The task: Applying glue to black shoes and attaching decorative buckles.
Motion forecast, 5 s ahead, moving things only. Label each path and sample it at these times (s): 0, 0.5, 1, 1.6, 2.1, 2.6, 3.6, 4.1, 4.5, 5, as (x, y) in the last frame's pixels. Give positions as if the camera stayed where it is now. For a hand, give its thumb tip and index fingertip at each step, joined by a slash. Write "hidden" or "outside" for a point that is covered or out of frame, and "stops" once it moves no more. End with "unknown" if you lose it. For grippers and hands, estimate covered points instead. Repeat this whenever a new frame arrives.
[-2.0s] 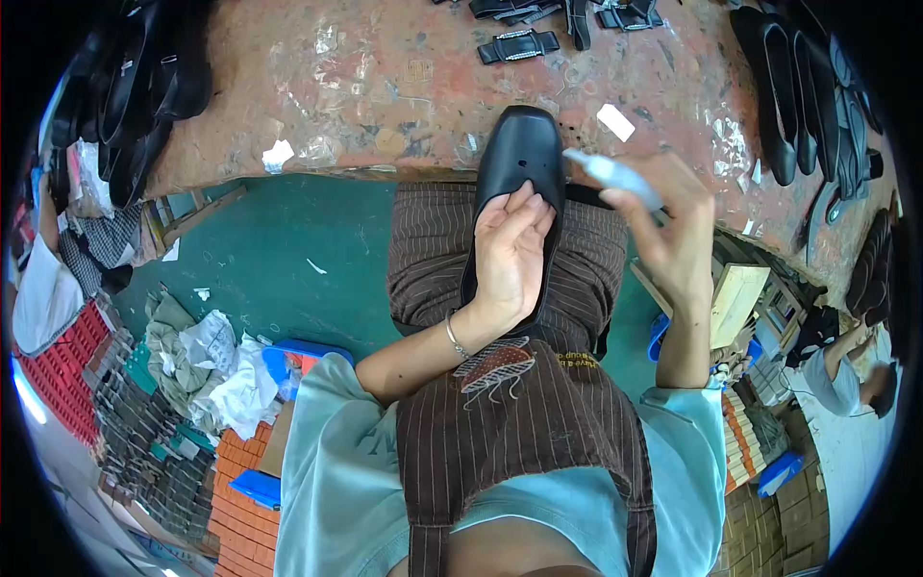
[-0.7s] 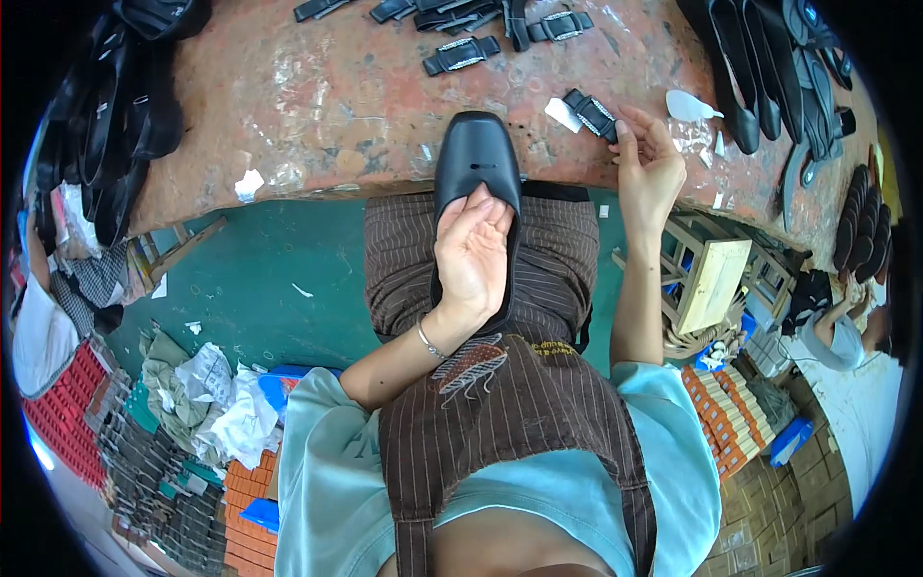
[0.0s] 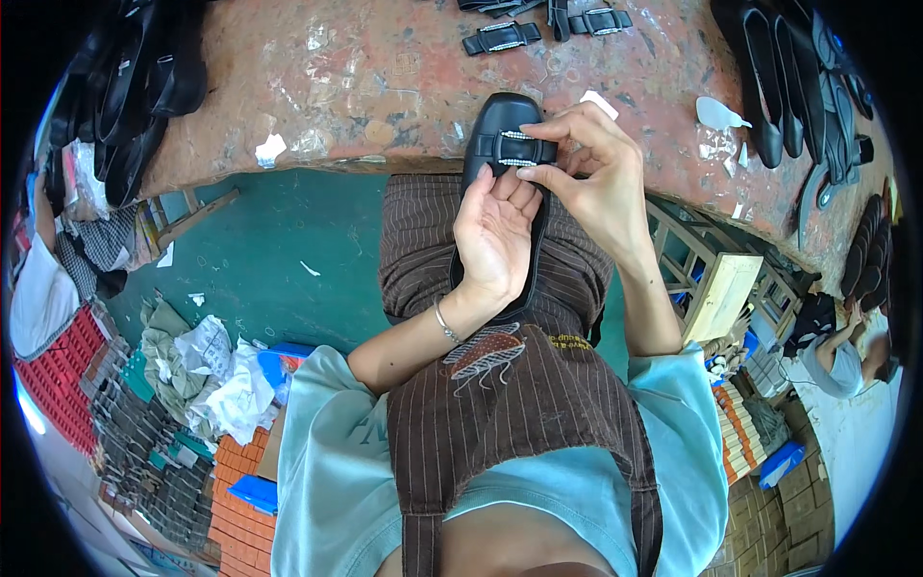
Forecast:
small white glue bottle: (718, 114) (718, 114) (718, 114) (718, 114) (718, 114) (718, 114) (713, 112) (622, 171) (607, 172) (603, 170)
black flat shoe: (499, 195) (498, 193) (286, 157) hidden hidden hidden hidden hidden hidden hidden
black strap buckle: (516, 149) (514, 144) (250, 162) hidden hidden hidden hidden hidden hidden hidden
left hand: (479, 166)/(512, 151) (495, 140)/(525, 133) (212, 185)/(233, 141) unknown
right hand: (534, 170)/(532, 129) (534, 164)/(527, 126) (597, 125)/(592, 105) unknown

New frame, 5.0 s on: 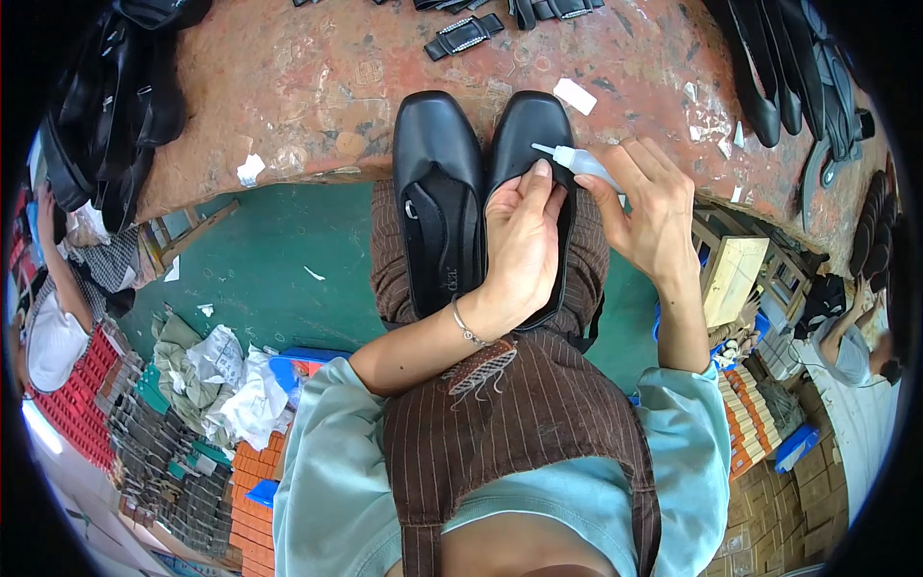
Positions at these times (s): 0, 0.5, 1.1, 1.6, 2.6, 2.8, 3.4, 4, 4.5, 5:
small white glue bottle: (583, 163) (582, 161) (578, 161) (648, 135) (712, 90) stops
black flat shoe: (528, 195) (529, 194) (529, 195) (530, 195) (529, 197) (531, 195) (534, 198) (582, 207) (64, 124) (122, 22)
black flat shoe: (437, 199) (437, 199) (437, 199) (437, 199) (437, 199) (437, 199) (437, 199) (437, 199) (442, 207) (492, 181)
black strap buckle: (568, 4) (568, 4) (568, 4) (568, 4) (579, 27) (588, 49) (537, 143) (557, 192) hidden hidden
left hand: (540, 160)/(548, 170) (540, 160)/(552, 169) (538, 163)/(551, 168) (540, 163)/(546, 173) (504, 166)/(527, 173) (504, 170)/(526, 174) (511, 166)/(541, 145) (549, 179)/(592, 175) unknown
right hand: (588, 177)/(600, 160) (590, 174)/(600, 156) (587, 174)/(607, 170) (645, 154)/(650, 126) (599, 47)/(593, 15) (609, 78)/(608, 43) (567, 167)/(559, 126) (664, 178)/(665, 148) (461, 223)/(501, 134) (646, 161)/(662, 145)

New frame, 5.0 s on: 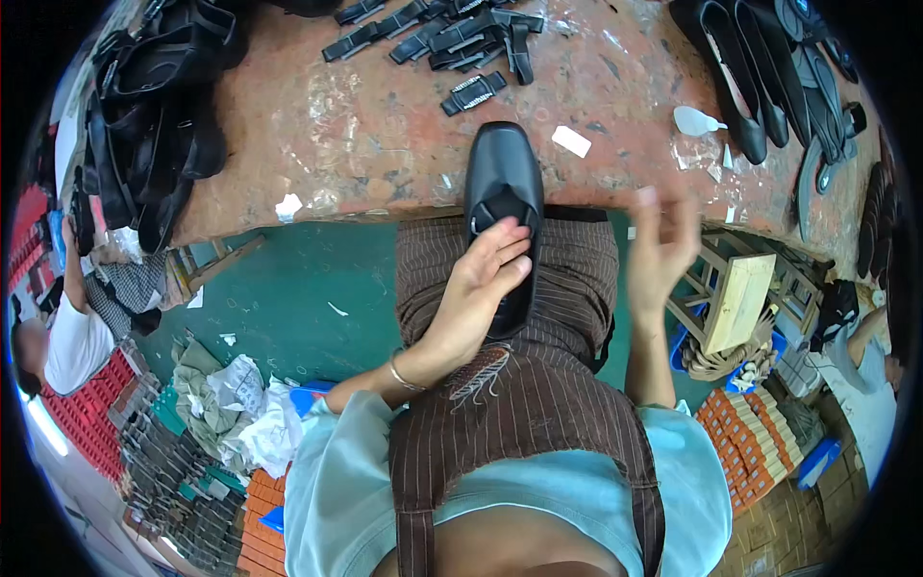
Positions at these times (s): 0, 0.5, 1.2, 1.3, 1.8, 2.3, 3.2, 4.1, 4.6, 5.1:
small white glue bottle: (695, 123) (685, 123) (533, 191) (531, 189) (524, 185) (517, 183) (650, 122) (678, 123) stops
black flat shoe: (502, 224) (505, 210) (475, 216) stops
black strap buckle: (473, 92) (473, 92) (473, 92) (473, 92) (473, 92) (473, 92) (473, 92) (485, 100) (494, 172) (493, 172)
left hand: (519, 259)/(515, 217) (467, 181)/(508, 170) (472, 200)/(483, 195) (475, 198)/(486, 195) (471, 199)/(487, 194) (472, 196)/(491, 188) (472, 199)/(486, 194) (466, 195)/(483, 191) (464, 194)/(488, 169) (483, 173)/(500, 172)
right hand: (637, 196)/(652, 180) (677, 133)/(685, 131) (545, 203)/(543, 180) (544, 201)/(545, 179) (540, 193)/(537, 176) (533, 190)/(541, 182) (643, 139)/(645, 118) (502, 108)/(494, 82) (509, 187)/(504, 157) (507, 192)/(502, 163)

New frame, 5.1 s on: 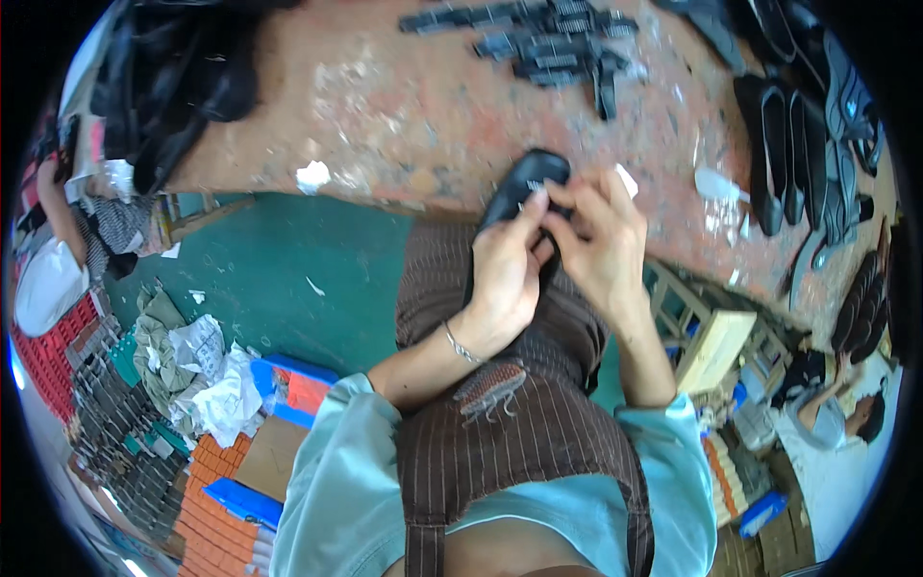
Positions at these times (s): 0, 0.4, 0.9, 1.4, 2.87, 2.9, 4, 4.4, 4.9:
small white glue bottle: (718, 185) (718, 185) (718, 185) (718, 185) (718, 185) (718, 185) (663, 226) (631, 229) (629, 226)
black flat shoe: (515, 231) (351, 206) hidden hidden hidden hidden hidden hidden hidden
black flat shoe: hidden hidden hidden outside (488, 235) stops
black strap buckle: (537, 192) (329, 206) hidden hidden hidden hidden hidden hidden hidden
left hand: (532, 193)/(545, 194) (288, 225)/(307, 193) unknown
right hand: (552, 217)/(557, 189) (617, 192)/(615, 174) (588, 193)/(585, 182) (590, 187)/(586, 167) (556, 309)/(600, 250) (556, 311)/(595, 250) (647, 229)/(656, 213) (621, 241)/(636, 222) (625, 239)/(643, 229)

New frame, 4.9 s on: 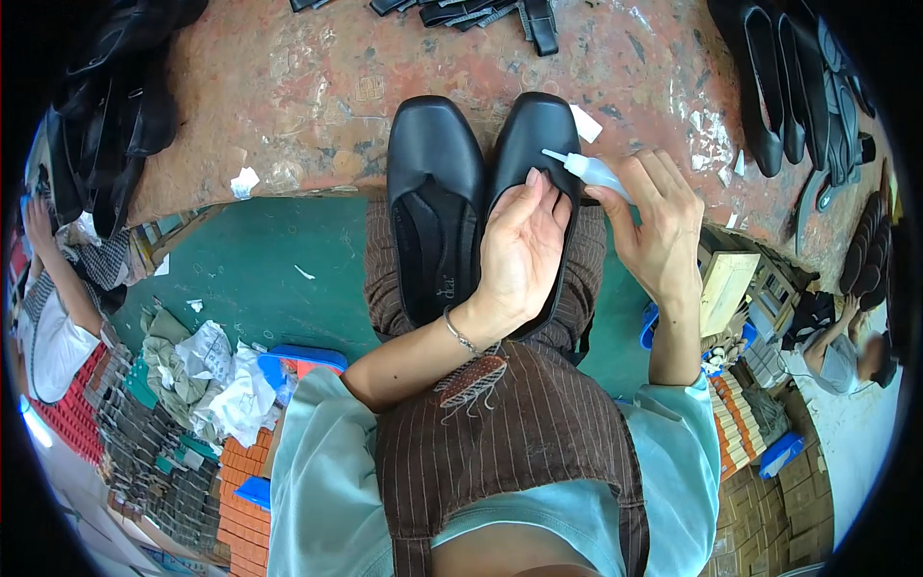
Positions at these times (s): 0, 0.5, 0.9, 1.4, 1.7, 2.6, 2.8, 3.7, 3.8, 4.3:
small white glue bottle: (594, 172) (592, 169) (590, 169) (601, 169) (633, 159) (706, 114) stops
black strap buckle: (541, 26) (541, 26) (541, 26) (541, 26) (541, 26) (537, 13) (602, 58) (552, 148) (546, 147) (544, 153)
left hand: (524, 174)/(545, 177) (525, 174)/(545, 173) (523, 172)/(548, 171) (521, 174)/(546, 170) (518, 177)/(538, 175) (523, 172)/(538, 171) (520, 173)/(536, 172) (516, 171)/(544, 151) (516, 171)/(544, 150) (533, 151)/(557, 143)
right hand: (594, 187)/(616, 172) (596, 186)/(616, 170) (597, 184)/(615, 171) (606, 183)/(630, 179) (635, 173)/(644, 154) (552, 36)/(573, 24) (612, 71)/(620, 64) (578, 171)/(568, 138) (573, 169)/(561, 136) (569, 177)/(562, 141)

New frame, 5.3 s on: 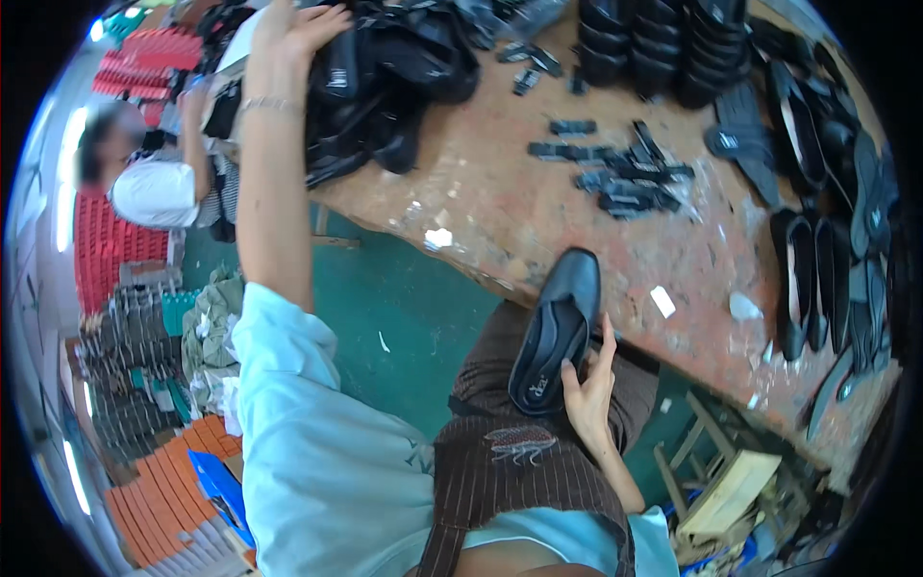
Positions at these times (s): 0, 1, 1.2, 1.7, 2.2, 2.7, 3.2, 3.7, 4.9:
small white glue bottle: (744, 307) (723, 326) (648, 334) (626, 324) (625, 321) (624, 319) (637, 320) (650, 322) (734, 295)
black flat shoe: (557, 332) (587, 325) (584, 321) (582, 317) (582, 315) (583, 316) (583, 316) (584, 315) (582, 323)
left hand: outside/(327, 4) (586, 330)/(578, 318) (587, 330)/(582, 317) (593, 332)/(594, 314) (596, 332)/(597, 312) (596, 330)/(599, 311) (598, 328)/(601, 311) (594, 329)/(593, 313) (575, 322)/(576, 316)
right hand: (568, 364)/(611, 317) (715, 316)/(722, 311) (637, 340)/(647, 326) (621, 335)/(634, 321) (621, 331)/(635, 321) (622, 329)/(637, 328) unknown

